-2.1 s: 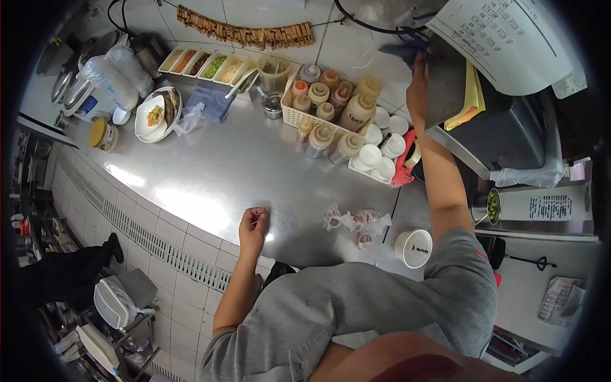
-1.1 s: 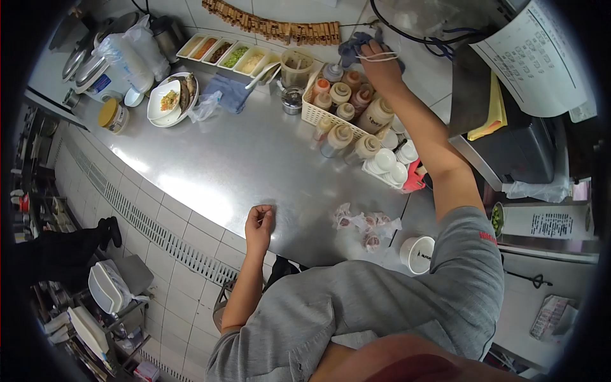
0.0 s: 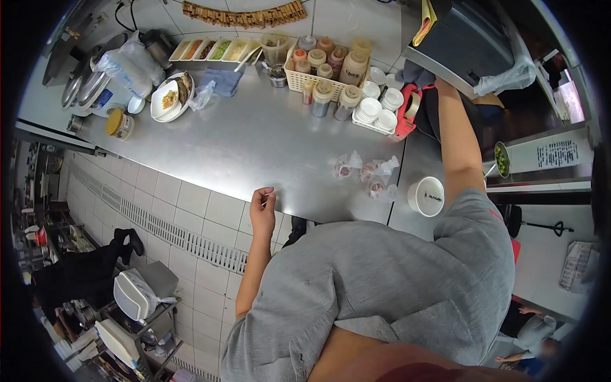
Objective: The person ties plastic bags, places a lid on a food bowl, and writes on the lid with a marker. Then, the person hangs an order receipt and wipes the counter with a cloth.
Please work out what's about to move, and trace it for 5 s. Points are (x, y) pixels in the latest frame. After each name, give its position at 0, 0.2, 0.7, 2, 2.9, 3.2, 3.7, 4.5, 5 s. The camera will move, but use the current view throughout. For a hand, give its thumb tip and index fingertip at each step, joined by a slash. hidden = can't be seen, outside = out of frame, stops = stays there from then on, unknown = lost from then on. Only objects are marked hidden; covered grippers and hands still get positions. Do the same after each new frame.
blue cleaning cloth: (415, 74) (414, 71) (288, 211) (209, 208) (238, 154) (214, 154) (188, 108) (227, 153) (231, 160)
left hand: (273, 193)/(272, 190) (272, 200)/(270, 197) (258, 179)/(259, 162) (140, 200)/(144, 195) (222, 158)/(216, 155) (200, 156)/(198, 149) (171, 125)/(171, 107) (225, 180)/(222, 163) (221, 188)/(222, 175)
right hand: (438, 44)/(435, 38) (427, 51)/(420, 44) (286, 186)/(268, 179) (292, 185)/(289, 178) (227, 146)/(229, 121) (229, 145)/(225, 145) (221, 112)/(226, 103) (246, 169)/(252, 165) (251, 181)/(259, 179)

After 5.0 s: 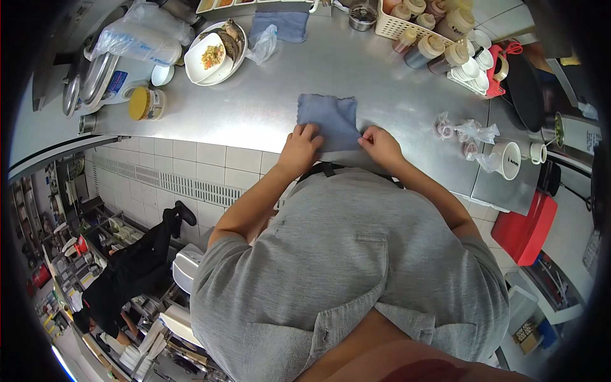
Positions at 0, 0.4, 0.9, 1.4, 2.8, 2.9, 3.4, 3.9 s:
blue cleaning cloth: (327, 121) (330, 123) (339, 52) (345, 109) (263, 171) (267, 136) (270, 24) (266, 33)
crumpled clear plastic bag: (263, 46) (263, 46) (263, 46) (263, 46) (274, 184) (274, 186) (267, 176) (265, 205)
left hand: (319, 156)/(319, 142) (314, 137)/(316, 128) (302, 67)/(313, 53) (318, 105)/(330, 93) (282, 200)/(281, 186) (282, 201)/(282, 187) (276, 189)/(274, 175) (274, 214)/(267, 198)
right hand: (357, 146)/(364, 143) (352, 139)/(350, 131) (377, 59)/(372, 56) (373, 110)/(367, 103) (259, 162)/(248, 167) (267, 129)/(254, 129) (277, 42)/(264, 29) (284, 49)/(269, 36)

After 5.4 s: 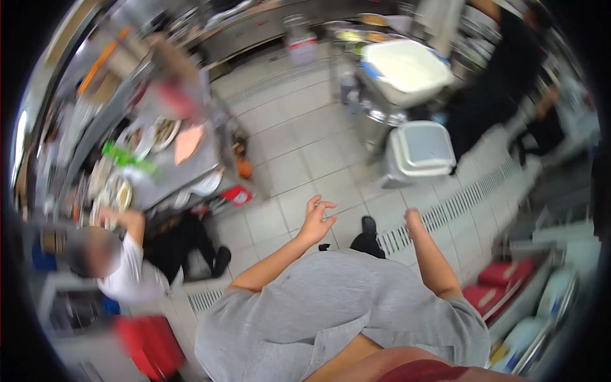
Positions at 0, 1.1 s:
left hand: (334, 219)/(333, 206) (302, 267)/(297, 266)
right hand: (408, 209)/(407, 210) (349, 145)/(351, 143)

